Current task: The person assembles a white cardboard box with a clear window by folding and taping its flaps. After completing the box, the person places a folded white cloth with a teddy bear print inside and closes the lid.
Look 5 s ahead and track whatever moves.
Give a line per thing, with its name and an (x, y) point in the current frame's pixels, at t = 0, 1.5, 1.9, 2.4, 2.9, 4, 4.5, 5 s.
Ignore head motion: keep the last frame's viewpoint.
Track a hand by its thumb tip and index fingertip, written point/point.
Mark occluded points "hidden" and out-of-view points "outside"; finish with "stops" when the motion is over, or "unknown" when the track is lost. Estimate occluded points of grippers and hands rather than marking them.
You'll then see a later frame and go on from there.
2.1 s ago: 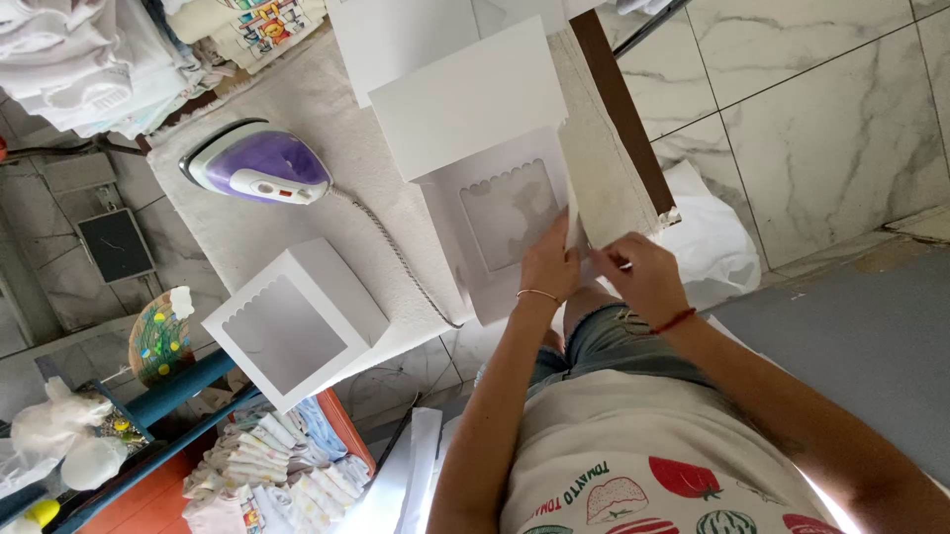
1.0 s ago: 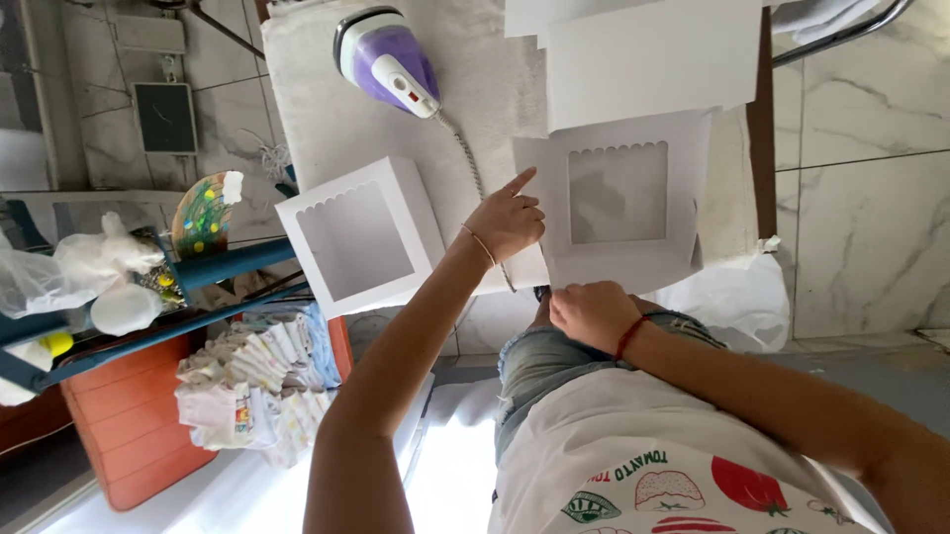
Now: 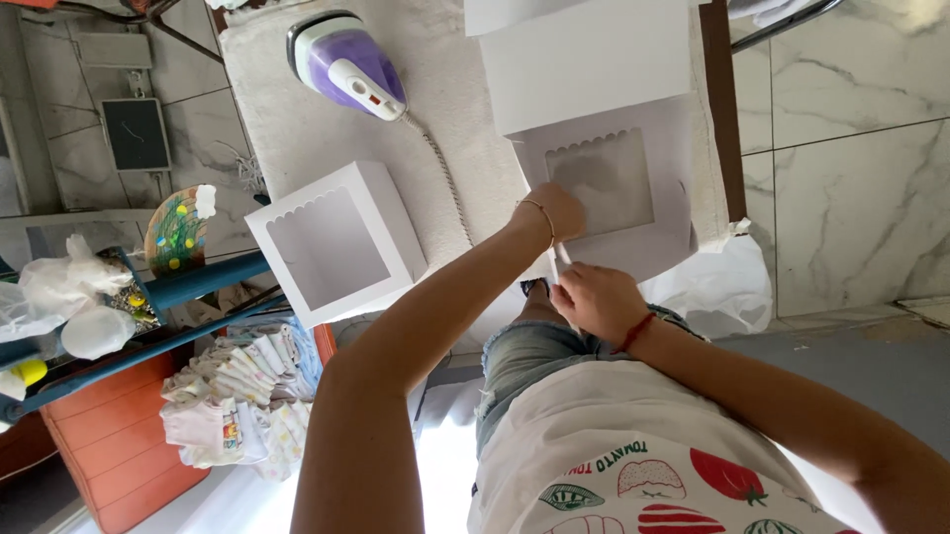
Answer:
white cardboard window box: (597, 148) (638, 131) (624, 138) (644, 120) (606, 174) (580, 175) (343, 255) (301, 259)
left hand: (560, 228)/(559, 230) (592, 216)/(596, 225) (684, 231)/(667, 253) (553, 176)/(446, 141) (461, 185)/(481, 119) (533, 221)/(496, 196) (291, 328)/(273, 320) (234, 413)/(202, 416)
right hand: (557, 288)/(573, 294) (601, 259)/(597, 258) (736, 289)/(791, 193) (724, 169)/outside (690, 231)/(723, 104) (636, 230)/(643, 205) (469, 286)/(447, 255) (653, 59)/(620, 66)

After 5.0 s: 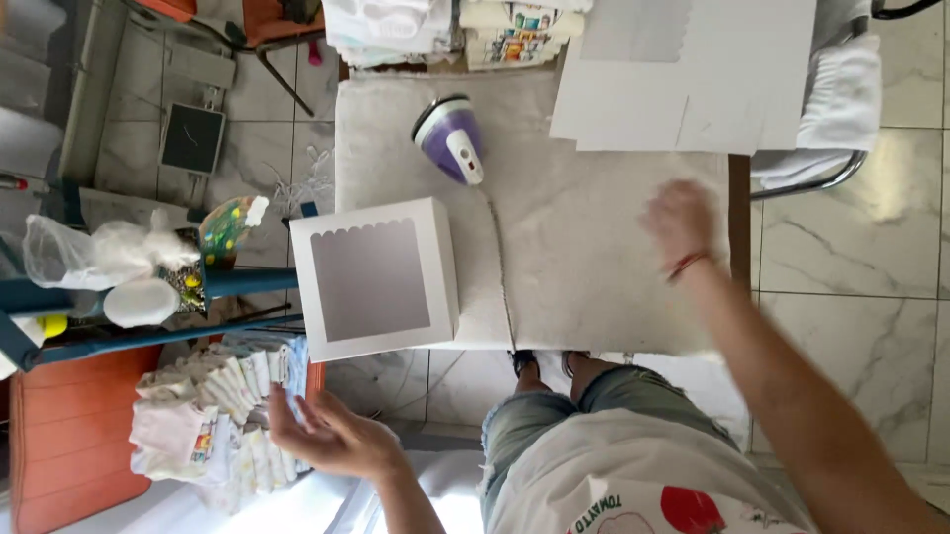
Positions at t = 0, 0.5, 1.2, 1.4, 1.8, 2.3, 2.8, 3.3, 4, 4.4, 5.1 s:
white cardboard window box: (690, 71) (698, 76) (705, 146) (641, 229) (673, 241) (645, 272) (657, 326) (625, 322) (643, 317) (644, 304) (634, 317)
left hand: (310, 396)/(281, 393) (487, 343)/(496, 334) (597, 340)/(567, 274) (556, 273)/(526, 260) (518, 284)/(510, 281) (540, 308)/(530, 315) (486, 386)/(529, 407) (538, 348)/(481, 304) (607, 307)/(598, 266) (614, 293)/(602, 243) (568, 199)/(518, 201)
right hand: (690, 191)/(663, 189) (758, 126)/(770, 111) (725, 268)/(729, 272) (666, 354)/(656, 341) (764, 308)/(771, 320) (781, 334)/(746, 328) (752, 348)/(740, 353) (689, 304)/(723, 274) (694, 282)/(733, 262) (644, 297)/(675, 249) (670, 182)/(713, 188)

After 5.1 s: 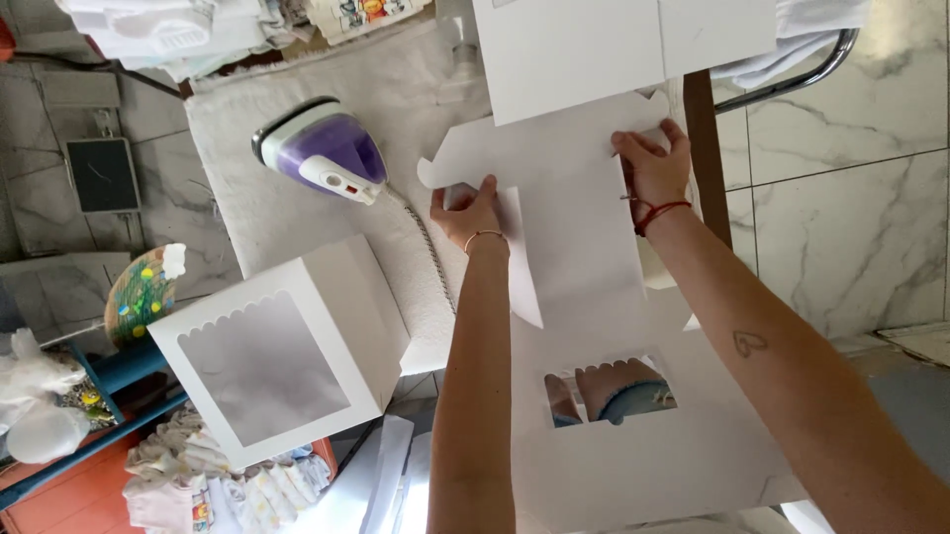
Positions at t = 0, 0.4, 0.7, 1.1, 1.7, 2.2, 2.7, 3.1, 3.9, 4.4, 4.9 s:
white cardboard window box: (594, 323) (587, 331) (585, 332) (567, 341) (568, 359) (567, 363) (569, 357) (575, 338) (564, 338) (581, 332) (576, 302)
left hand: (496, 179)/(440, 192) (503, 207)/(455, 181) (536, 216)/(505, 180) (498, 191)/(480, 200) (509, 238)/(484, 172) (513, 214)/(504, 224) (491, 215)/(506, 221) (494, 199)/(500, 204) outside/(584, 422) (491, 413)/(439, 381) (504, 340)/(467, 319)
right hand: (612, 135)/(670, 123) (590, 146)/(622, 123) (535, 204)/(558, 156) (586, 167)/(621, 123) (619, 207)/(618, 189) (637, 230)/(585, 203) (629, 251)/(561, 204) (587, 190)/(596, 191) (566, 212)/(571, 171) (714, 315)/(666, 344) (673, 306)/(692, 313)

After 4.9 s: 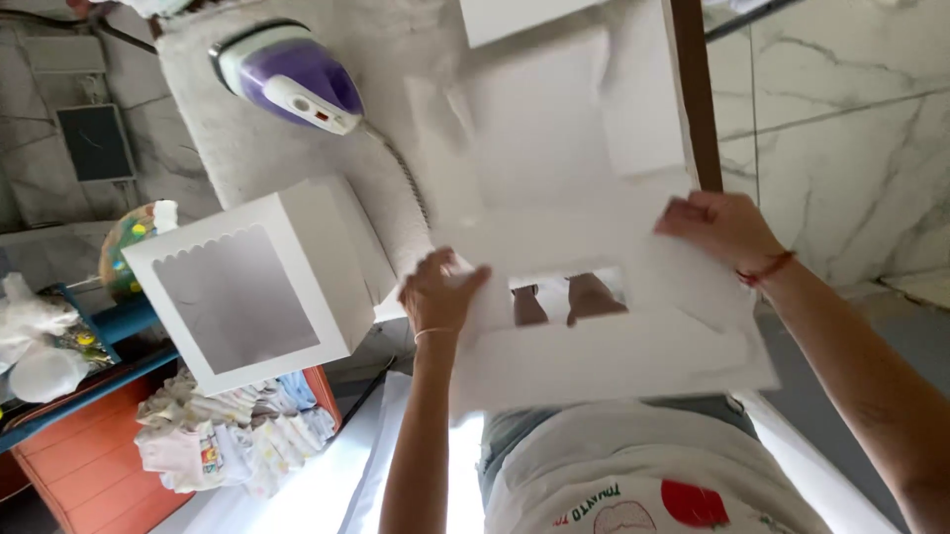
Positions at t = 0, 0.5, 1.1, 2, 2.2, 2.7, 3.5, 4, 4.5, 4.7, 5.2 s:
white cardboard window box: (561, 230) (549, 196) (551, 195) (563, 282) (560, 156) (544, 117) (534, 130) (533, 126) (543, 121) stops
left hand: (490, 272)/(453, 254) (540, 256)/(515, 219) (507, 345)/(459, 311) (444, 311)/(460, 326) (426, 174)/(370, 163) (537, 258)/(532, 201) (485, 236)/(457, 227) (528, 239)/(478, 202) (548, 214)/(509, 170) (544, 283)/(522, 239) (494, 309)/(478, 316)
right hand: (659, 227)/(679, 235) (574, 246)/(591, 194) (690, 273)/(688, 277) (707, 311)/(707, 301) (701, 247)/(711, 249) (677, 180)/(683, 170) (564, 236)/(564, 194) (565, 238)/(564, 195) (572, 196)/(592, 139) (585, 196)/(597, 142) (658, 277)/(684, 261)

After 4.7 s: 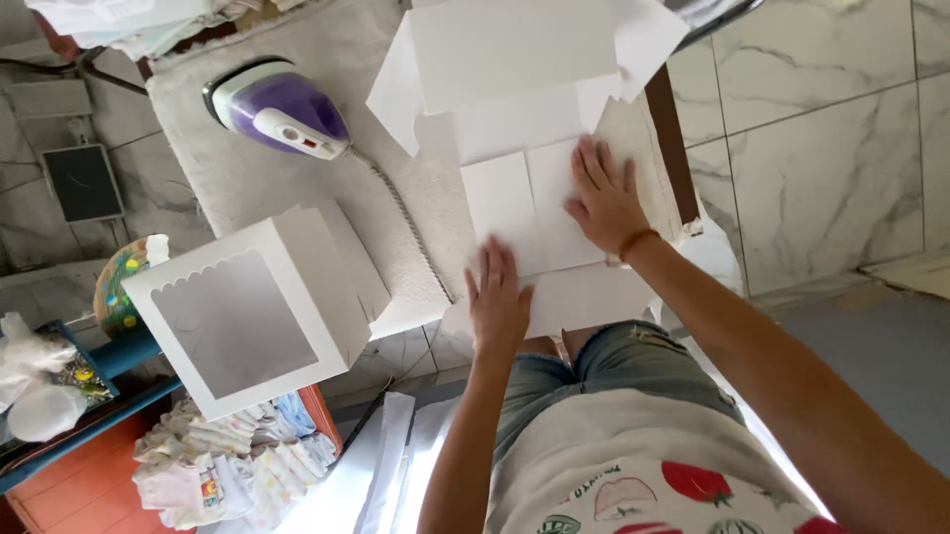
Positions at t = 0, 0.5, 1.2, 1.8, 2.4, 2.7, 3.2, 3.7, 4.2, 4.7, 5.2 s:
white cardboard window box: (522, 133) (527, 138) (522, 138) (518, 134) (520, 135) (509, 181) (466, 173) (459, 158) (450, 154) (465, 157) (456, 162)
left hand: (532, 290)/(508, 248) (486, 318)/(471, 326) (521, 305)/(530, 283) (504, 274)/(510, 274) (492, 293)/(516, 289) (426, 353)/(443, 356) (271, 183)/(280, 213) (617, 224)/(579, 173) (551, 271)/(554, 261) (641, 222)/(565, 176) (567, 246)/(554, 216)
right hand: (565, 204)/(572, 153) (640, 276)/(664, 260) (610, 304)/(594, 269) (596, 269)/(590, 248) (658, 210)/(670, 192) (674, 116)/(721, 64) (621, 151)/(614, 129) (506, 317)/(536, 256) (611, 237)/(610, 194) (605, 293)/(626, 296) (588, 344)/(602, 267)

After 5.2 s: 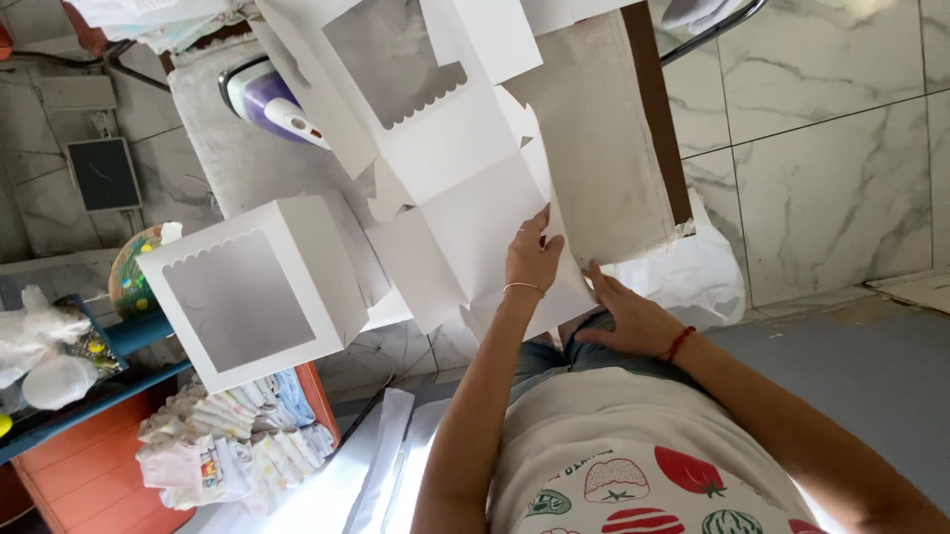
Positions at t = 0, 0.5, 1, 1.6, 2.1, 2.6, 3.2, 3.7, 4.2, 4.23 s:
white cardboard window box: (453, 156) (451, 151) (451, 151) (448, 152) (457, 153) (454, 150) (455, 146) (456, 140) stops
left hand: (558, 240)/(547, 211) (540, 249)/(529, 222) (548, 250)/(546, 218) (427, 330)/(422, 289) (429, 297)/(442, 263) (474, 263)/(465, 250) (479, 253)/(476, 247) (482, 256)/(479, 251) (481, 249)/(490, 242) (473, 244)/(483, 238)
right hand: (575, 334)/(592, 262) (587, 293)/(581, 264) (558, 232)/(569, 260) (436, 334)/(448, 253) (503, 357)/(498, 352) (498, 342)/(492, 338) (486, 306)/(473, 290) (498, 284)/(509, 287) (509, 266)/(523, 275) (509, 265)/(524, 275)

